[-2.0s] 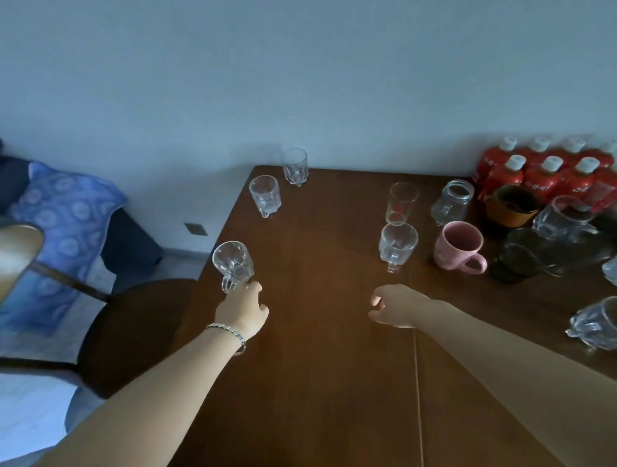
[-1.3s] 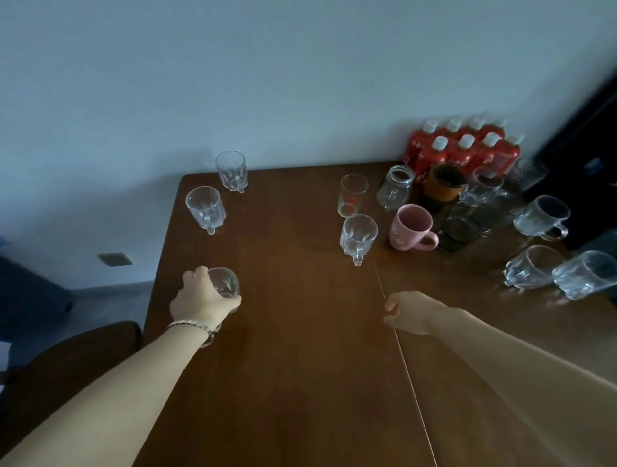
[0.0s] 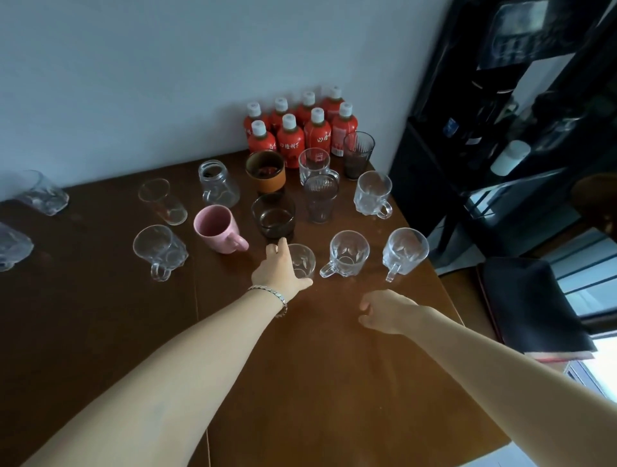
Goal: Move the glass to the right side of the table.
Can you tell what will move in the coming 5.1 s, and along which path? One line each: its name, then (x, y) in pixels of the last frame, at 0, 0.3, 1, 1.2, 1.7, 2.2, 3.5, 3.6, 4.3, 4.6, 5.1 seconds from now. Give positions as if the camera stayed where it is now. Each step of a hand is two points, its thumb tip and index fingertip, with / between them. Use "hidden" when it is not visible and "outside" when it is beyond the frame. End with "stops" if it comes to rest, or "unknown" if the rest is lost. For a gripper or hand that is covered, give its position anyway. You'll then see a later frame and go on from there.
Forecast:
clear faceted glass mug: (12, 246) (12, 246) (12, 246) (12, 246) (8, 240) (49, 274) (232, 288) (230, 290) hidden hidden hidden
left hand: (309, 279)/(281, 238) (224, 319)/(217, 324) outside outside outside outside (95, 382)/(98, 384) (93, 378)/(92, 385) outside outside outside
right hand: (357, 316)/(360, 306) (301, 327)/(302, 314) (73, 327)/(93, 312) (12, 286)/(43, 270) outside outside/(29, 241) (210, 308)/(225, 263) (200, 298)/(215, 269) (20, 271)/(40, 261) outside/(25, 207) (8, 195)/(33, 171)

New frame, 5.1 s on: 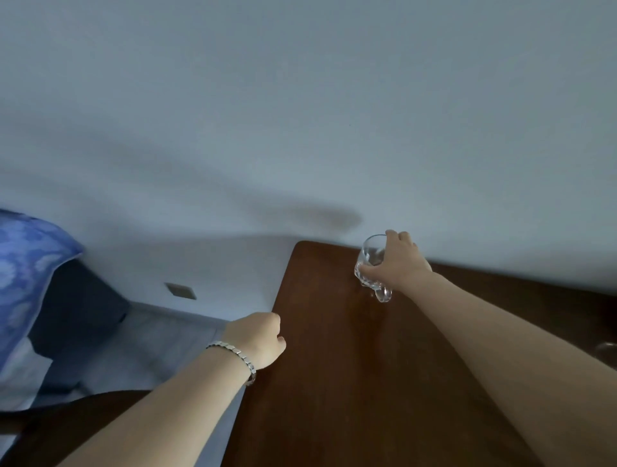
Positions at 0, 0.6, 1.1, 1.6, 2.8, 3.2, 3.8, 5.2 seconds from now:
clear faceted glass mug: (374, 262) outside outside outside hidden hidden hidden hidden
left hand: (282, 328)/(276, 328) outside outside outside outside outside outside outside
right hand: (360, 261)/(385, 235) outside/(513, 408) outside outside outside outside outside outside

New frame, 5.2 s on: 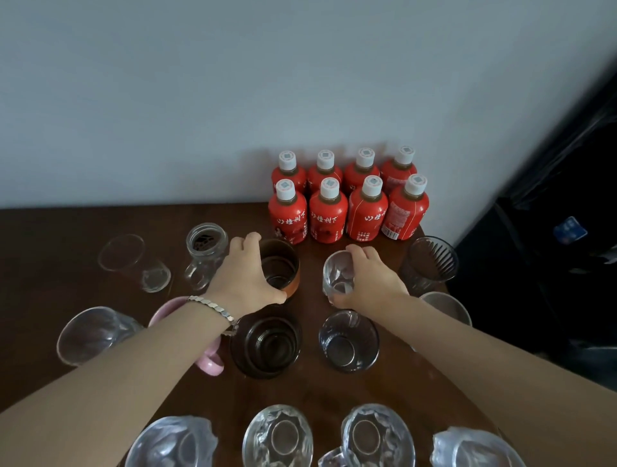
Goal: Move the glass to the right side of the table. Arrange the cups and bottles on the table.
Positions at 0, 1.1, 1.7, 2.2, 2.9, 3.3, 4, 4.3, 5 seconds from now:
clear faceted glass mug: (96, 336) (96, 336) (96, 336) (96, 336) (96, 336) (96, 336) (96, 336) (96, 336) (79, 356)
pink ceramic mug: (181, 323) (181, 323) (181, 323) (181, 323) (181, 323) (181, 323) (181, 323) (181, 323) (155, 351)
tall glass with red print: (134, 263) (134, 263) (134, 263) (134, 263) (136, 263) (137, 263) (118, 268) (113, 270) (113, 270)
glass jar with handle: (206, 252) (206, 252) (213, 255) (187, 268) (174, 270) (178, 267) (184, 266) stops
dark cup with orange sleeve: (277, 269) (264, 265) stops
clear paneled glass mug: (339, 274) (341, 259) stops
left hand: (287, 295)/(262, 234) (263, 297)/(239, 228) (216, 260)/(209, 215) (198, 266)/(175, 256) (173, 248)/(153, 215) (132, 274)/(132, 226) (120, 277)/(109, 233) (99, 291)/(60, 247) (83, 380)/(68, 319)
right hand: (329, 294)/(345, 245) (278, 281)/(295, 217) (250, 284)/(263, 222) (249, 285)/(263, 222) (216, 280)/(247, 204) (157, 273)/(185, 235) (164, 272)/(187, 227) (137, 299)/(177, 245) (100, 385)/(176, 307)

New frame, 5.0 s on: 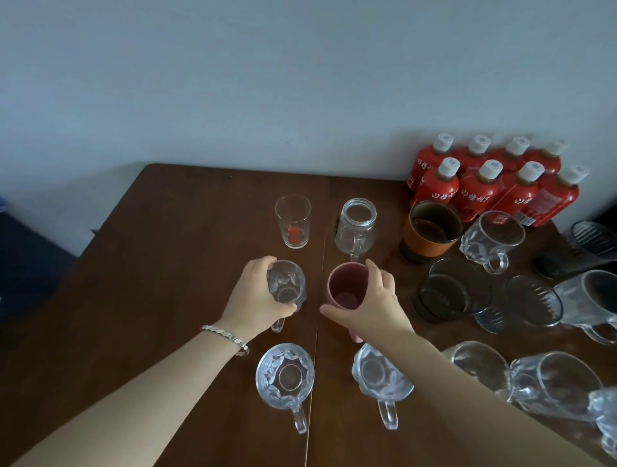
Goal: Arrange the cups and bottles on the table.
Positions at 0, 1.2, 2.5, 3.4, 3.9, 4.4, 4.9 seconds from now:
wide smoky glass tumbler: (451, 291) (448, 290) (451, 296) (440, 301) stops
gray ribbed glass tumbler: (521, 304) (521, 304) (525, 318) (529, 312) (520, 316) stops
clear faceted glass mug: (588, 300) (588, 300) (588, 300) (582, 309) (586, 317) (590, 317) (603, 316)
clear paneled glass mug: (492, 239) (492, 239) (492, 239) (492, 239) (492, 239) (491, 236) (510, 239)
left hand: (297, 303)/(278, 254) (385, 305)/(351, 248) (483, 316)/(450, 258) (571, 335)/(528, 276) (582, 291)/(529, 263) (500, 245)/(490, 242) (528, 249)/(516, 216)
right hand: (322, 306)/(366, 256) (435, 296)/(478, 244) (519, 330)/(542, 285) (590, 317)/(613, 286) (587, 322)/(614, 293) (586, 323)/(610, 291) (594, 319)/outside

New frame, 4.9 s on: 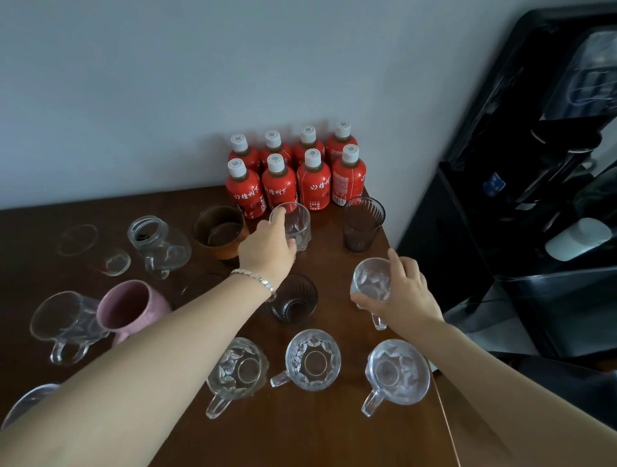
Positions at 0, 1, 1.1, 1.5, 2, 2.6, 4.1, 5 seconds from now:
clear faceted glass mug: (237, 369) (237, 369) (237, 369) (237, 369) (237, 369) (233, 370) (215, 392) (215, 392)
clear faceted glass mug: (146, 385) (146, 385) (146, 385) (146, 385) (146, 385) (156, 386) (129, 400) (131, 399)
clear faceted glass mug: (29, 402) (29, 402) (29, 402) (29, 402) (29, 402) (29, 402) (38, 427) (19, 418)
clear faceted glass mug: (312, 359) (310, 366) (309, 368) (307, 383) (310, 366) (314, 371) stops
clear faceted glass mug: (397, 372) (393, 394) (393, 393) (391, 375) (391, 370) (399, 375) stops
left hand: (293, 235)/(283, 205) (339, 391)/(279, 355) (337, 393)/(277, 362) (333, 404)/(277, 381) (338, 385)/(284, 364) (154, 422)/(139, 366) (60, 442)/(44, 373) (22, 441)/(33, 368)
right hand: (350, 289)/(390, 245) (379, 423)/(397, 348) (377, 419)/(398, 349) (373, 395)/(405, 335) (375, 394)/(405, 334) (200, 412)/(253, 334) (64, 452)/(131, 357) (65, 440)/(134, 363)

